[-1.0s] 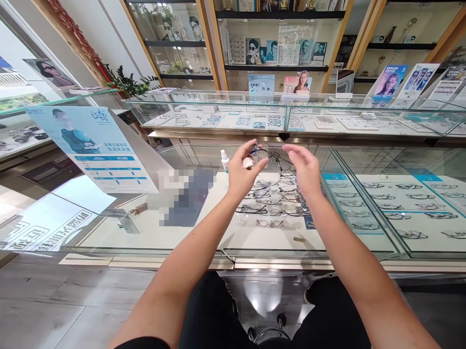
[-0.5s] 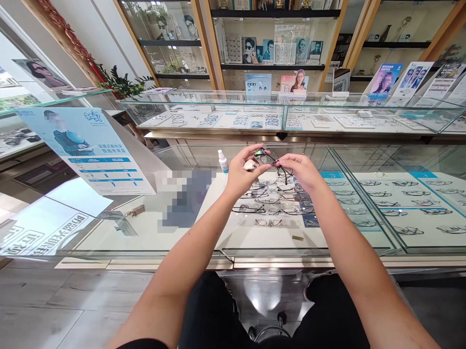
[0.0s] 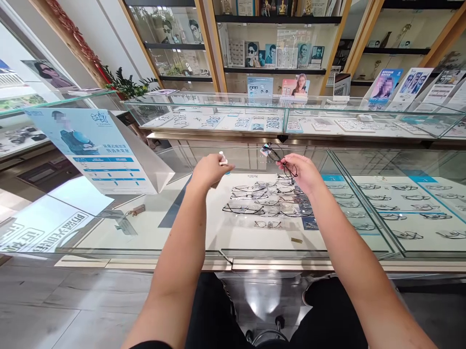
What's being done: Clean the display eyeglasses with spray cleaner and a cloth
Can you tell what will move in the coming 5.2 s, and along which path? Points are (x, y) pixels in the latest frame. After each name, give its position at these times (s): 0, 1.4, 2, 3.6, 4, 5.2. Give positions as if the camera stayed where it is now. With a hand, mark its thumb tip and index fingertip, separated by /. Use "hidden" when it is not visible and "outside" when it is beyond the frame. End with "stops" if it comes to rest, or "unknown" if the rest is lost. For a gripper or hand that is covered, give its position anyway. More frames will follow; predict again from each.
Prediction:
black round-rimmed eyeglasses: (279, 160) (258, 157) (256, 177) stops
empty white glass-fronted drawer: (138, 258) (138, 258) (138, 258) (147, 272) (165, 305) outside
white glass-fronted drawer with packets: (313, 263) (313, 263) (313, 263) (313, 263) (313, 263) (297, 266)
left hand: (234, 168)/(225, 169) (256, 160)/(254, 163) (250, 177)/(252, 178) (234, 258)/(231, 260) (220, 285)/(226, 291) (228, 245)/(233, 247)
right hand: (282, 159)/(283, 161) (296, 146)/(309, 167) (304, 142)/(314, 162) (333, 256)/(352, 279) (321, 228)/(323, 229) (368, 254)/(368, 256)

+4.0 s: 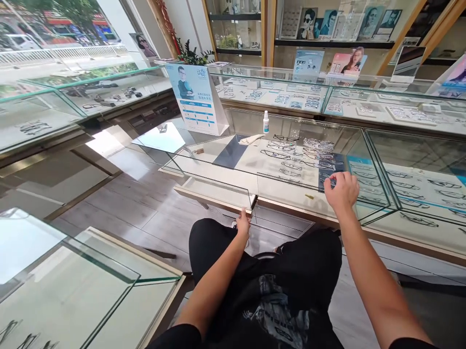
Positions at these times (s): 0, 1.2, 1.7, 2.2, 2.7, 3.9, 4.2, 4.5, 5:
empty white glass-fronted drawer: (216, 196) (214, 211) stops
white glass-fronted drawer with packets: (306, 210) (302, 206) (299, 213) (295, 215) (298, 217) stops
thin metal-framed eyeglasses: (316, 163) (316, 163) (316, 163) (316, 163) (317, 160) (280, 194) (264, 194) (258, 183) (255, 168)
left hand: (244, 206)/(247, 213) (257, 175)/(259, 179) (258, 189)/(252, 188) (308, 158)/(300, 157) (315, 162)/(314, 160) (266, 194)/(268, 196) (256, 197)/(256, 198) (253, 184)/(252, 185) (251, 169)/(251, 172)
right hand: (328, 178)/(330, 180) (359, 197)/(359, 199) (340, 215)/(340, 217) (331, 225)/(336, 234) (327, 233)/(336, 241) (341, 173)/(343, 169) (341, 172)/(343, 167) (342, 172)/(344, 168) (343, 171)/(346, 170)

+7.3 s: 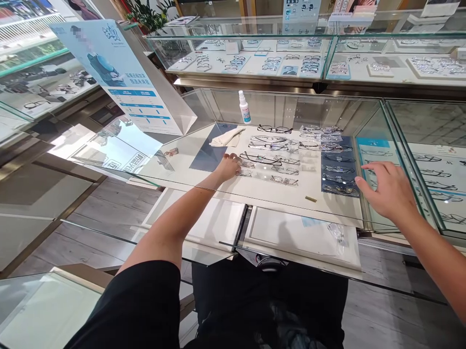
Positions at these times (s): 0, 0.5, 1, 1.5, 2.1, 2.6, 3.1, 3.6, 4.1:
thin metal-framed eyeglasses: (320, 145) (320, 145) (320, 145) (320, 145) (326, 145) (311, 162) (232, 216) (226, 208) (232, 193)
left hand: (236, 172)/(236, 176) (237, 175)/(239, 171) (228, 222)/(228, 214) (285, 179)/(274, 181) (315, 143)/(310, 143) (305, 159)/(298, 163) (223, 218)/(218, 223) (221, 210)/(217, 211) (229, 194)/(228, 197)
right hand: (358, 177)/(361, 169) (356, 174)/(368, 160) (352, 145)/(367, 138) (349, 131)/(366, 123) (350, 128)/(365, 121) (351, 128)/(366, 121) (350, 143)/(363, 133) (332, 184)/(332, 159) (327, 189)/(328, 164)

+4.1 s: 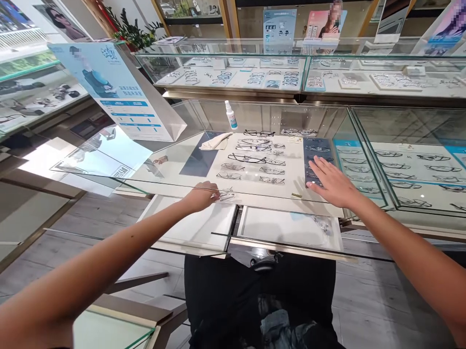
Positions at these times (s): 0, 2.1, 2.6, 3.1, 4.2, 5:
thin metal-framed eyeglasses: (222, 195) hidden hidden hidden hidden (232, 167)
thin metal-framed eyeglasses: (299, 132) (299, 132) (299, 132) (299, 132) (300, 131) (261, 209)
right hand: (307, 183)/(307, 162) (312, 189)/(310, 164) (312, 189)/(311, 164) (310, 186)/(309, 164) (341, 146)/(350, 140) (345, 146)/(355, 140)

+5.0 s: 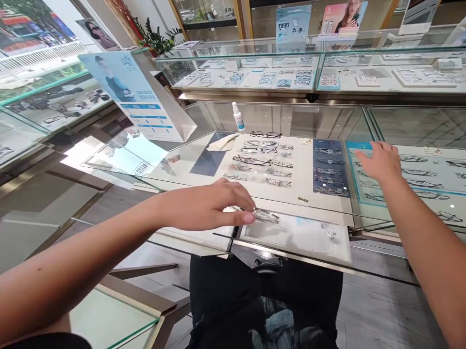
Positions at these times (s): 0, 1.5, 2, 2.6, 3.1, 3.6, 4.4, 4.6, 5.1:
thin metal-framed eyeglasses: (261, 215) hidden hidden (245, 154) stops
black narrow-rimmed eyeglasses: (252, 161) (252, 161) (252, 161) (252, 161) (252, 161) (251, 158) (201, 176) (150, 227) (171, 204)
right hand: (358, 149)/(370, 143) (361, 149)/(373, 145) (363, 150)/(374, 144) (362, 146)/(375, 143) (355, 149)/(355, 144) (256, 159)/(260, 157) (219, 181)/(221, 182) (174, 224)/(174, 223) (181, 205)/(182, 205)

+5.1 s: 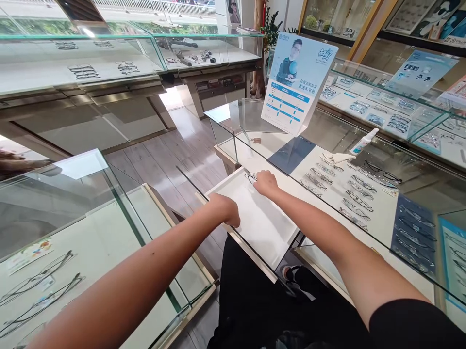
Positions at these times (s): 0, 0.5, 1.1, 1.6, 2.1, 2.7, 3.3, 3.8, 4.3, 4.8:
black narrow-rimmed eyeglasses: (252, 178) (261, 161) (273, 160) (278, 161) (281, 160) (279, 160) (283, 157) stops
left hand: (234, 228)/(229, 221) (237, 230)/(233, 226) (234, 228)/(233, 227) (239, 231)/(234, 229) (240, 228)/(232, 228) (241, 228)/(233, 228) (242, 220)/(230, 221) (325, 187)/(310, 186) (369, 172)/(366, 170) (368, 171)/(364, 170)
right hand: (259, 183)/(257, 184) (262, 167)/(262, 169) (276, 163)/(275, 164) (279, 165)/(279, 167) (282, 161)/(282, 165) (281, 160)/(282, 161) (278, 232)/(281, 234) (454, 252)/(455, 246) (448, 248)/(456, 238) (449, 247)/(456, 238)

